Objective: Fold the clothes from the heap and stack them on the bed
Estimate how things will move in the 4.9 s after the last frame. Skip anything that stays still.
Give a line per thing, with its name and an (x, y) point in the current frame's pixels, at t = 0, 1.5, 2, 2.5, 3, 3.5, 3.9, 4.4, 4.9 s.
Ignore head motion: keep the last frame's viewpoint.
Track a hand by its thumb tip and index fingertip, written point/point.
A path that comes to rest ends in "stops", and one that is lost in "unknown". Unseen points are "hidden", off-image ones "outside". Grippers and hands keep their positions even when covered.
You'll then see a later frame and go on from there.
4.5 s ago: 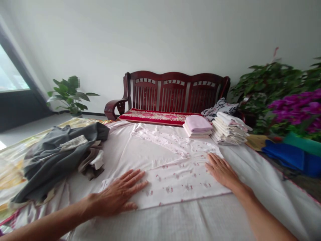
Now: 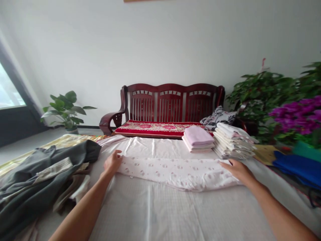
left hand: (121, 157)/(121, 152) (177, 198)/(186, 193) (193, 198)/(189, 185) (206, 209)/(196, 195) (206, 217)/(197, 198) (177, 184)/(177, 188) (177, 179)/(176, 181) (147, 168)/(146, 159) (130, 161)/(126, 155)
right hand: (222, 160)/(226, 163) (193, 182)/(191, 179) (190, 178)/(191, 181) (194, 172)/(190, 172) (188, 186)/(185, 170) (192, 181)/(189, 168) (213, 172)/(210, 164) (212, 174)/(208, 165) (222, 167)/(217, 162)

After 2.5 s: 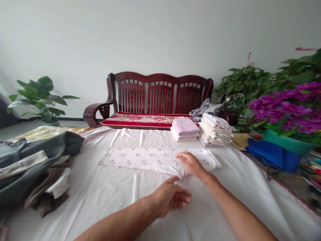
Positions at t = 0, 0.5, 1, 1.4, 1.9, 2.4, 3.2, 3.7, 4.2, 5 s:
left hand: (186, 190)/(179, 179) (185, 196)/(180, 181) (162, 170)/(162, 174) (162, 166)/(162, 168) (134, 158)/(133, 149) (117, 152)/(112, 146) (109, 152)/(107, 153) (109, 143)/(109, 144) (104, 152)/(108, 151) (100, 153)/(108, 150)
right hand: (179, 159)/(176, 159) (173, 171)/(171, 157) (177, 166)/(175, 156) (196, 158)/(194, 151) (195, 160)/(193, 153) (204, 153)/(200, 149) unknown

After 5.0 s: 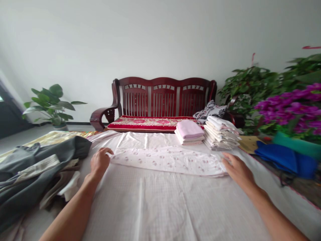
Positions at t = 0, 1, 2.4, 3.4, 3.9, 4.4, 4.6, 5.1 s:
white patterned pajama pants: (168, 161) (166, 160) (162, 160) (163, 160) (163, 160) (163, 160) (162, 159) (178, 160)
left hand: (107, 156)/(114, 154) (118, 152)/(115, 146) (116, 152)/(115, 154) (135, 157)/(135, 149) (114, 152)/(113, 149) (115, 154)/(110, 157) (115, 153)/(112, 156) (153, 153)/(152, 147)

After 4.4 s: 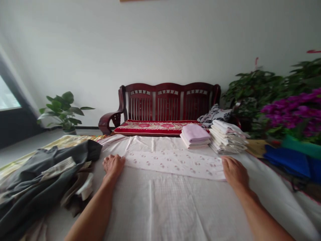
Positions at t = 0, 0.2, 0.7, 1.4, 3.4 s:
white patterned pajama pants: (171, 163) (169, 162) (186, 164) (194, 163) (199, 166)
left hand: (124, 157)/(120, 160) (124, 156)/(121, 159) (160, 156)/(159, 150) (171, 164)/(167, 153) (177, 176)/(181, 169)
right hand: (225, 160)/(221, 157) (225, 159)/(221, 157) (197, 166)/(192, 161) (172, 154)/(170, 154) (225, 165)/(222, 157)

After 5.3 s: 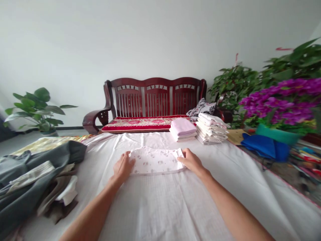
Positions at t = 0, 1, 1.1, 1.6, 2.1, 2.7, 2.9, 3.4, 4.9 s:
left hand: (132, 157)/(130, 152) (148, 173)/(148, 169) (149, 173)/(148, 169) (141, 169)/(148, 166) (137, 170)/(145, 170) (138, 171)/(142, 174) (139, 172)/(142, 174) (138, 172)/(140, 175) (138, 155)/(134, 148)
right hand: (178, 157)/(181, 154) (181, 160)/(179, 161) (182, 158)/(179, 159) (179, 150)/(177, 150) (183, 161)/(180, 162) (183, 165)/(181, 166) (183, 168)/(179, 166) (182, 163)/(179, 164) (170, 159)/(170, 151)

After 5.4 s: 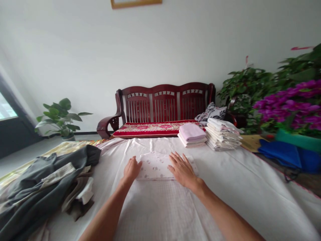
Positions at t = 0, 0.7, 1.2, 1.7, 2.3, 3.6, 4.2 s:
white patterned pajama pants: (161, 167) (175, 167) (173, 164) (174, 162) (175, 163) (175, 165) (177, 165)
left hand: (140, 161)/(136, 158) (166, 151)/(162, 150) (170, 155)/(167, 149) (165, 175)/(169, 159) (167, 179)/(174, 167) (171, 166)/(168, 156) (165, 164)/(164, 163)
right hand: (169, 165)/(168, 156) (169, 159)/(164, 158) (176, 155)/(173, 157) (177, 156)/(176, 152) (186, 161)/(182, 152) (180, 165)/(179, 155) (183, 167)/(191, 159)

